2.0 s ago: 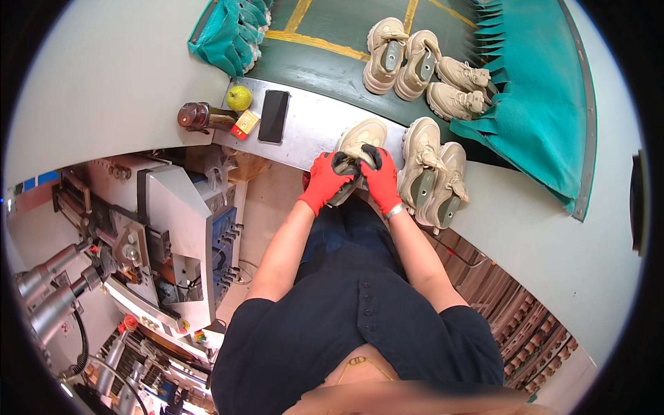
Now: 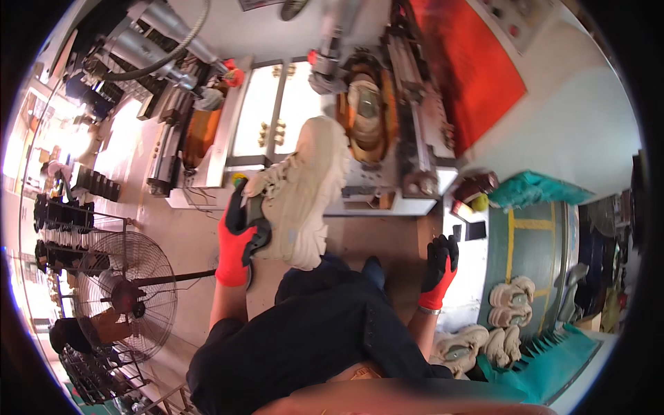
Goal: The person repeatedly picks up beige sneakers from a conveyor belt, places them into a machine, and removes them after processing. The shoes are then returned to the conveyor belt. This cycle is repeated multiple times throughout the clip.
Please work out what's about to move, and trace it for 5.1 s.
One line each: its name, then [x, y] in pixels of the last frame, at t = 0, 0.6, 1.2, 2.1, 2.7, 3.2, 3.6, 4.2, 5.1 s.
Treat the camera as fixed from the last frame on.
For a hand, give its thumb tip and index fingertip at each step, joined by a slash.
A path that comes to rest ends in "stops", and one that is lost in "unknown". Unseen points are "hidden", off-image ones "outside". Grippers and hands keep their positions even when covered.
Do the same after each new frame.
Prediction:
beige sneaker: [298, 195] [192, 133] [210, 122] [206, 101] stops
beige sneaker: [364, 109] [364, 109] [364, 109] [370, 118] [363, 190] [435, 250] [485, 287] [519, 277] [520, 280]
beige sneaker: hidden hidden hidden hidden hidden hidden hidden [521, 211] [515, 261]
left hand: [258, 224]/[242, 184] [184, 124]/[183, 115] [213, 119]/[198, 105] [263, 192]/[244, 171] [337, 200]/[349, 183] [414, 246]/[427, 250] [473, 273]/[471, 275] [502, 221]/[507, 206] [490, 268]/[497, 247]
right hand: [445, 248]/[448, 235] [353, 204]/[358, 192] [338, 204]/[347, 193] [366, 113]/[385, 106] [389, 224]/[405, 207] [392, 301]/[444, 279] [482, 306]/[488, 302] [511, 278]/[517, 289] [503, 266]/[515, 272]

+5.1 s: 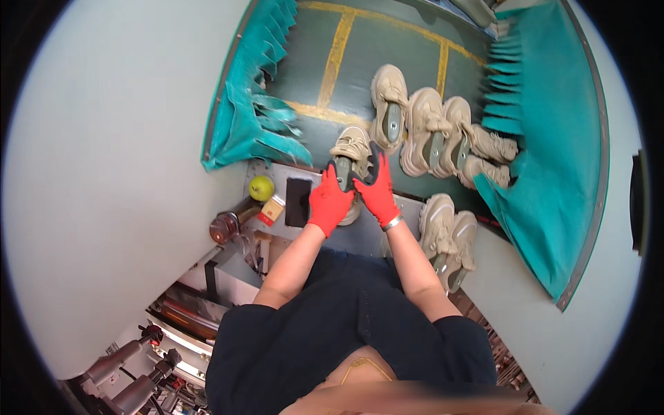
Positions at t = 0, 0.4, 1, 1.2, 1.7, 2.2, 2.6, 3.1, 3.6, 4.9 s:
beige sneaker: [199, 399] [199, 399] [199, 399] [199, 399] [199, 399] [199, 399] [199, 399] [199, 399] [199, 399] [211, 393]
beige sneaker: [350, 166] [371, 215] [379, 219] [384, 220] [375, 231] [353, 277] [214, 386] [182, 317] [183, 317] [169, 328]
left hand: [351, 191]/[328, 165] [364, 253]/[346, 220] [372, 207]/[377, 203] [379, 220]/[386, 212] [350, 245]/[346, 228] [316, 294]/[312, 280] [259, 367]/[252, 349] [250, 388]/[243, 374] [240, 362]/[234, 355] [210, 393]/[209, 390]
right hand: [353, 177]/[373, 146] [382, 227]/[381, 200] [378, 230]/[383, 226] [371, 243]/[378, 236] [366, 244]/[388, 217] [383, 257]/[384, 232] [241, 376]/[211, 356] [168, 306]/[151, 294] [177, 308]/[157, 292] [246, 392]/[231, 388]

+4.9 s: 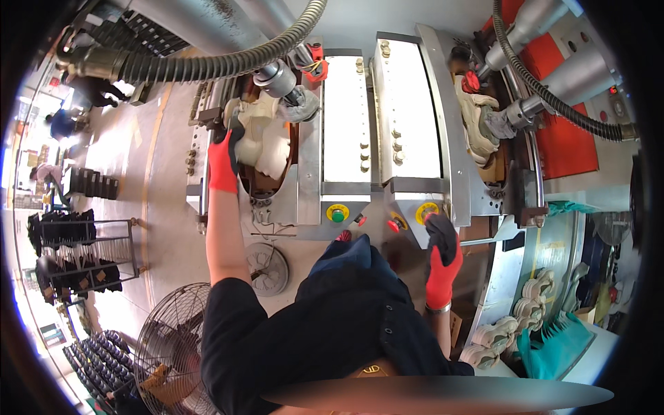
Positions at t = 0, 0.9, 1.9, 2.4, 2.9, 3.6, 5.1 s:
beige sneaker: [261, 137] [525, 294] [560, 291] [568, 299] [569, 307] [558, 290] [558, 299]
left hand: [236, 131]/[234, 129] [455, 340]/[466, 307] [540, 284]/[547, 266] [556, 294]/[559, 273] [557, 309]/[562, 282] [551, 284]/[557, 269] [565, 286]/[561, 272]
right hand: [433, 246]/[437, 219] [508, 294]/[504, 265] [583, 361]/[590, 364] unknown

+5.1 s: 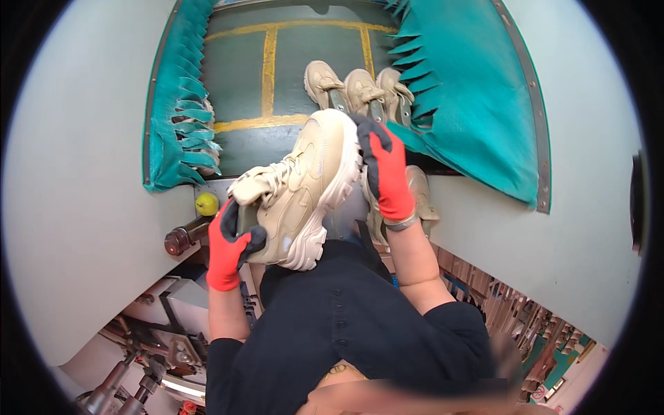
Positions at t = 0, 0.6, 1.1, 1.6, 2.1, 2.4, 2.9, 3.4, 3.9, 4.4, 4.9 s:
beige sneaker: [301, 192] [281, 111] [307, 111] stops
beige sneaker: [325, 87] [328, 96] [331, 103] [332, 103] [343, 108] stops
beige sneaker: [205, 140] [205, 140] [202, 136] [232, 143] [294, 189] [310, 203] [309, 193] [307, 194] [310, 196] [312, 262] [256, 398]
left hand: [255, 231]/[244, 195] [288, 126]/[265, 115] [212, 144]/[185, 140] [229, 146]/[210, 149] [305, 215]/[287, 196] [295, 217]/[285, 204] [315, 212]/[312, 207] [314, 229]/[309, 206] [321, 235]/[306, 205] [309, 272]/[283, 254] [277, 409]/[253, 408]
right hand: [363, 133]/[352, 124] [334, 127]/[352, 108] [330, 133]/[355, 118] [332, 132]/[356, 116] [299, 192]/[301, 166] [319, 184]/[320, 183] [319, 202]/[314, 187] [318, 209]/[317, 189] [324, 209]/[320, 194] [335, 259]/[326, 256] [277, 375]/[257, 369]

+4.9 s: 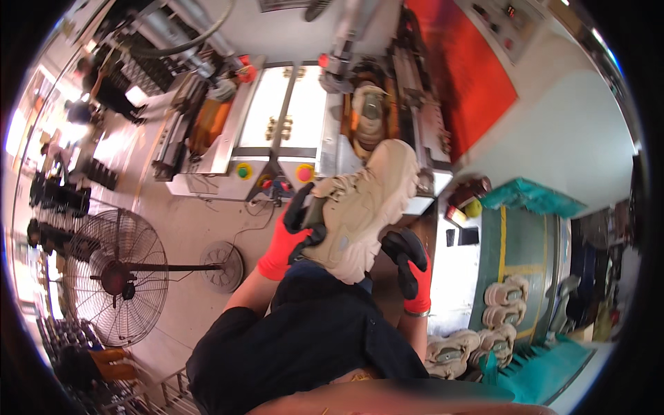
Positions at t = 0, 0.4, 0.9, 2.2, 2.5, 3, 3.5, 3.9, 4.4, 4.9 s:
beige sneaker: [368, 116] [368, 116] [368, 116] [368, 116] [371, 123] [375, 119] [358, 193] [374, 219] [463, 266] [483, 283]
beige sneaker: [358, 213] [193, 153] [216, 117] [214, 111] [218, 99] stops
left hand: [317, 231]/[306, 187] [180, 172]/[172, 153] [218, 108]/[209, 95] [218, 133]/[201, 122] [265, 174]/[249, 153] [282, 180]/[272, 157] [333, 205]/[346, 187] [374, 250]/[394, 239] [447, 262]/[452, 266] [475, 257]/[477, 254]
right hand: [402, 257]/[402, 233] [286, 194]/[286, 175] [290, 194]/[301, 183] [360, 155]/[363, 146] [369, 125]/[392, 115] [388, 112]/[392, 113] [378, 230]/[392, 219] [348, 296]/[376, 270] [450, 314]/[476, 297] [487, 296]/[486, 298]

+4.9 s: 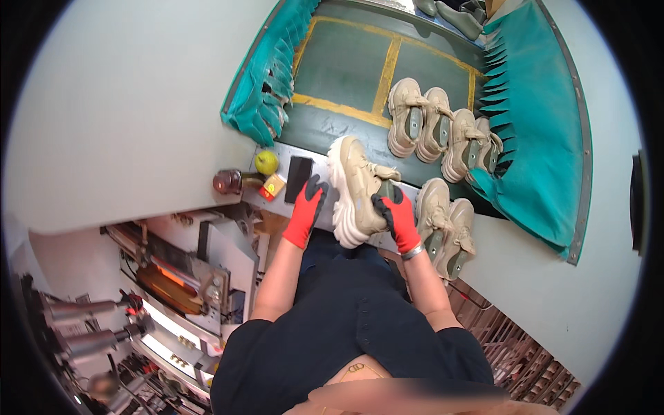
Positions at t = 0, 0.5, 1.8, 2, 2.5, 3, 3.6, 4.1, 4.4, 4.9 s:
beige sneaker: [358, 192] [372, 107] [377, 114] stops
beige sneaker: [275, 109] [275, 101] [369, 193] [371, 194] [371, 196] [362, 204] [251, 306] [164, 310] [171, 279] [163, 287]
left hand: [321, 189]/[321, 177] [269, 122]/[247, 105] [352, 207]/[348, 191] [360, 199]/[359, 189] [351, 214]/[349, 194] [334, 255]/[325, 240] [294, 303]/[283, 286] [238, 366]/[227, 349] [237, 373]/[227, 359] [219, 352]/[212, 345]
right hand: [376, 196]/[382, 188] [363, 121]/[385, 113] [377, 201]/[379, 189] [380, 184]/[383, 181] [374, 204]/[375, 187] [362, 216]/[385, 189] [321, 282]/[313, 239] [157, 290]/[145, 274] [156, 274]/[143, 255] [164, 285]/[149, 262]

